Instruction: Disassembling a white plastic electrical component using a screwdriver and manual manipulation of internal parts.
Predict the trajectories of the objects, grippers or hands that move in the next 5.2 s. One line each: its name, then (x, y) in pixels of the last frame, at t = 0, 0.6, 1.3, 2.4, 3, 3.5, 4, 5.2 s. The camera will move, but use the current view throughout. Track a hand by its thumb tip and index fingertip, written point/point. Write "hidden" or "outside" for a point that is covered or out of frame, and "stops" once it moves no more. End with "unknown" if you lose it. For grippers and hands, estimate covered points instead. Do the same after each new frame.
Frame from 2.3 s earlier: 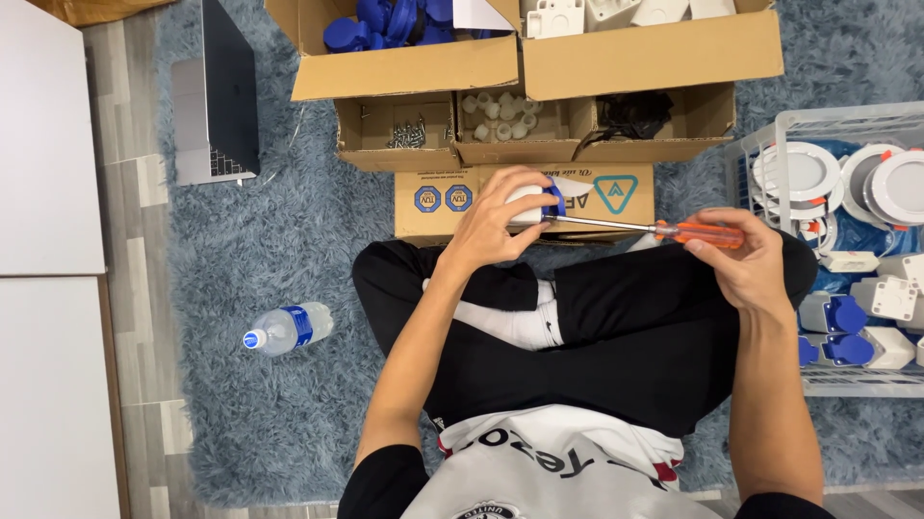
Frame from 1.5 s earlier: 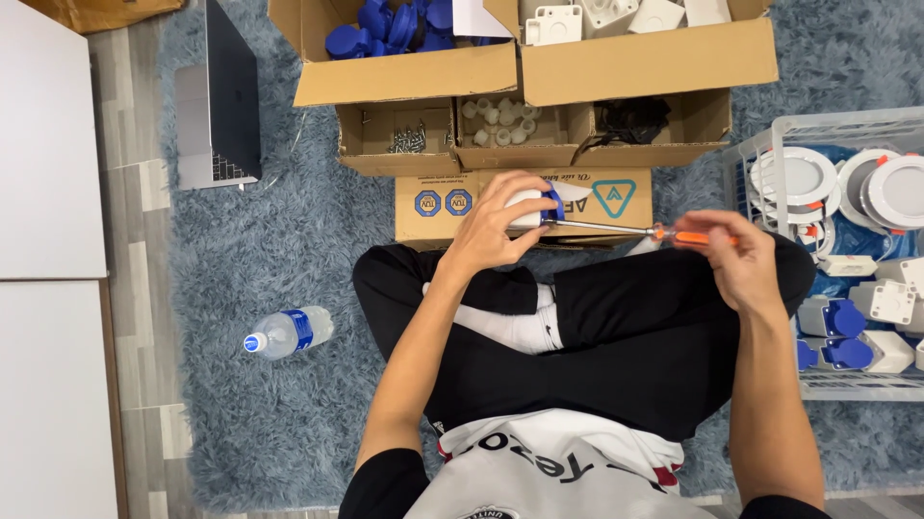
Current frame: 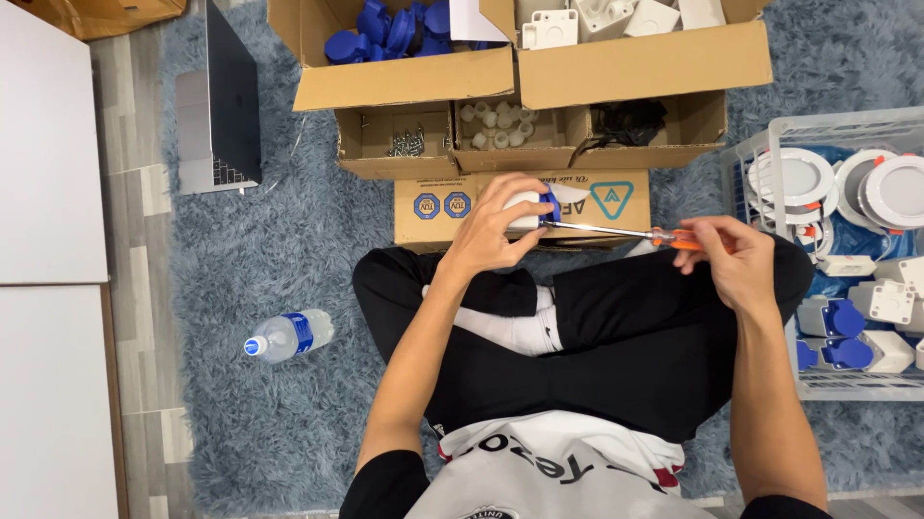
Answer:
orange-handled screwdriver: (651, 235) (651, 231) (649, 229) (655, 233) (668, 235) (678, 215) (635, 204) (611, 204)
blue flip-lid socket with black core: (550, 208) (550, 207) (549, 206) (549, 210) (547, 211) (553, 212) (549, 212) (520, 219)
small metal screw: hidden (542, 223) (541, 222) (543, 221) (491, 183) (430, 138) hidden hidden
left hand: (543, 227)/(551, 211) (541, 224)/(550, 211) (538, 224)/(548, 211) (541, 223)/(548, 212) (550, 216)/(552, 216) (426, 140)/(420, 148) (550, 241)/(546, 190) (531, 242)/(532, 205)
right hand: (698, 222)/(683, 225) (679, 252)/(691, 224) (684, 247)/(690, 222) (695, 234)/(692, 224) (714, 244)/(711, 235) (708, 227)/(714, 216) (666, 214)/(670, 196) (587, 249)/(591, 241)

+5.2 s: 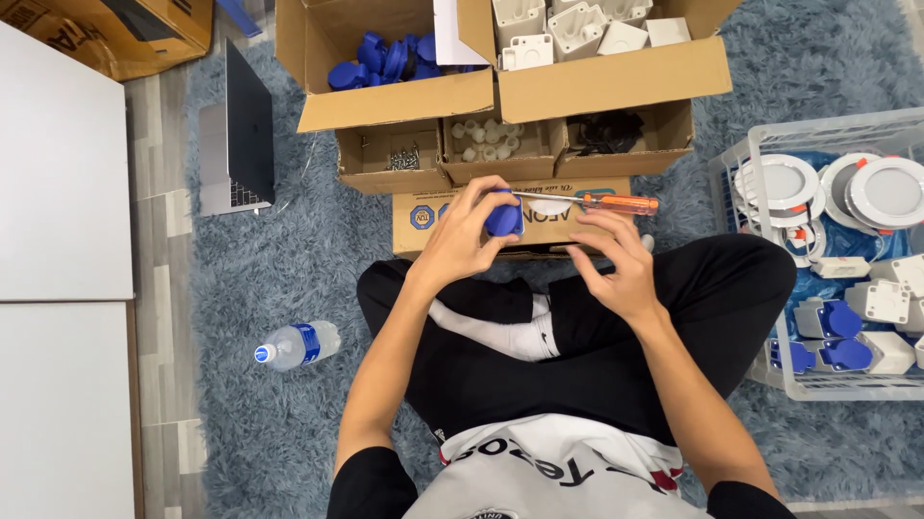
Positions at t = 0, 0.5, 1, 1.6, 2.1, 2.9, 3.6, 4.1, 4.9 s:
orange-handled screwdriver: (586, 200) (586, 200) (586, 200) (584, 195) (589, 197) (576, 289) (567, 308) (564, 308) (567, 298)
blue flip-lid socket with black core: (504, 218) (535, 262) (468, 260) (468, 271) (473, 267) (483, 278) (479, 282) (469, 283) (481, 275)
black rubber gasket: hidden (544, 263) (656, 203) hidden hidden hidden hidden hidden hidden
left hand: (516, 240)/(514, 204) (543, 298)/(533, 255) (476, 278)/(450, 250) (441, 275)/(464, 249) (447, 265)/(471, 243) (451, 265)/(484, 256) (475, 266)/(496, 269) (453, 261)/(481, 266) (472, 255)/(493, 260)
right hand: (568, 245)/(571, 236) (553, 244)/(545, 236) (644, 191)/(635, 188) (564, 204)/(560, 194) (582, 192)/(564, 194) (569, 284)/(543, 283) (553, 308)/(525, 297) (554, 308)/(526, 296) (552, 294)/(524, 292)

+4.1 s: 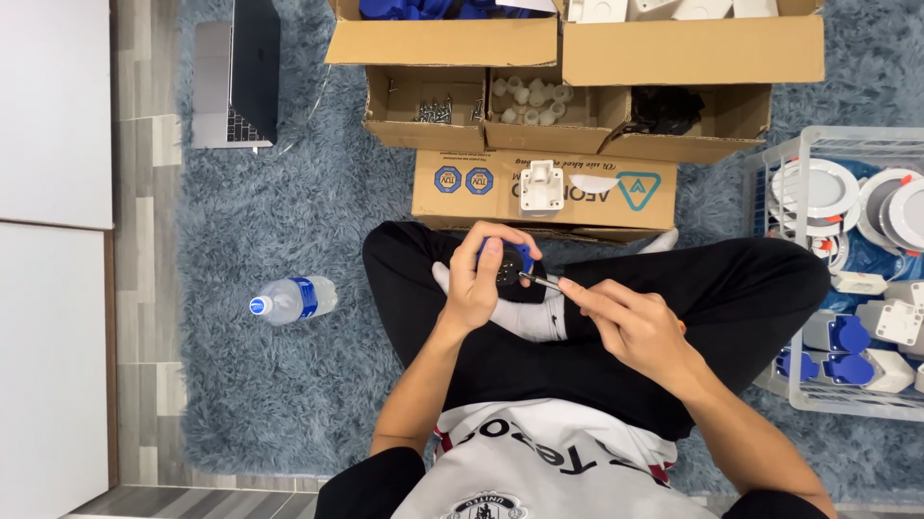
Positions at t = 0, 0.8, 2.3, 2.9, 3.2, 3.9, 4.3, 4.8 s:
orange-handled screwdriver: (606, 303) (612, 293) (601, 314) (592, 297) (658, 242) (638, 177) stops
blue flip-lid socket with black core: (508, 264) (520, 256) (529, 261) (493, 252) (494, 254) (511, 267) (531, 255) (544, 265)
left hand: (494, 238)/(521, 246) (513, 234)/(532, 241) (529, 233)/(546, 244) (478, 249)/(495, 225) (508, 275)/(500, 226) (495, 264)/(517, 242) (507, 242)/(545, 218) (502, 241)/(546, 222)
right hand: (588, 299)/(561, 283) (590, 284)/(560, 279) (578, 310)/(556, 295) (587, 298)/(567, 284) (645, 238)/(624, 219) (620, 175)/(598, 171) (557, 262)/(568, 220) (549, 290)/(555, 246)

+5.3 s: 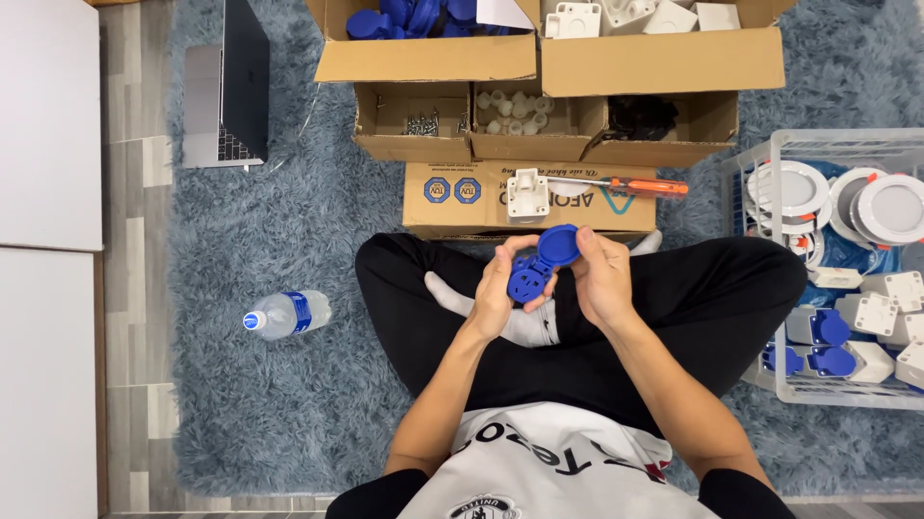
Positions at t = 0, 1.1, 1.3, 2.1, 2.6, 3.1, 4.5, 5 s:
blue flip-lid socket with black core: (533, 275) (543, 274) (547, 277) (552, 273) (541, 273) (539, 265) outside hidden
left hand: (496, 246)/(546, 242) (556, 296)/(552, 234) (558, 291)/(557, 239) (556, 295)/(554, 251) (539, 280)/(545, 245) (556, 306)/(546, 241) outside outside
right hand: (584, 227)/(559, 251) (573, 279)/(570, 248) (562, 283)/(565, 249) (572, 280)/(567, 250) (564, 290)/(558, 271) (554, 288)/(554, 259) (518, 301)/(512, 283) (517, 299)/(512, 285)

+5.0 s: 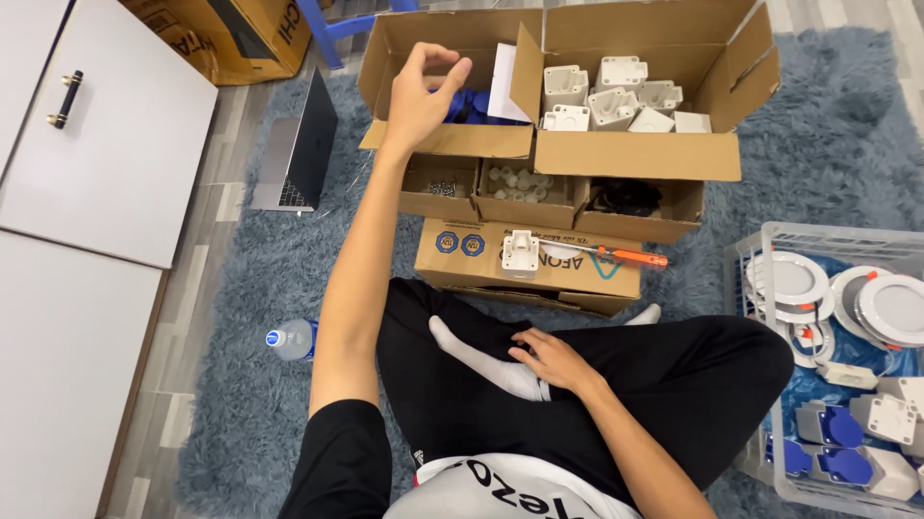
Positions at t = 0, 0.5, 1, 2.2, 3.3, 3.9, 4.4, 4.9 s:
white plastic socket housing: (520, 252) (520, 252) (515, 259) (531, 259) stops
white paper scrap: (559, 251) (559, 251) (559, 251) (606, 258) hidden hidden hidden hidden
left hand: (465, 63)/(455, 62) (530, 263)/(497, 220) (527, 282)/(506, 243) (534, 279)/(526, 239) (537, 281)/(529, 241) stops
right hand: (513, 351)/(512, 339) (511, 345)/(513, 339) (542, 331)/(534, 325) (607, 263)/(612, 267) (537, 237)/(533, 237) stops

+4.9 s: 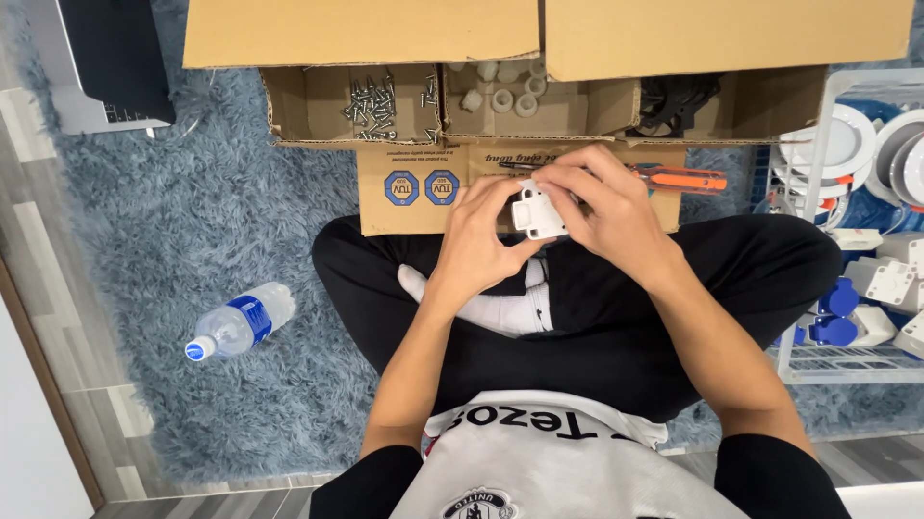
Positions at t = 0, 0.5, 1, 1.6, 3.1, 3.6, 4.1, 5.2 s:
white paper scrap: hidden hidden hidden hidden (575, 215) (579, 211) (583, 213) (641, 226)
right hand: (544, 179)/(539, 181) (543, 181)/(540, 181) (546, 178)/(541, 180) (548, 182)/(543, 186) (569, 217)/(563, 218) (569, 212)/(566, 217) (571, 214)/(567, 215) (624, 228)/(634, 207)

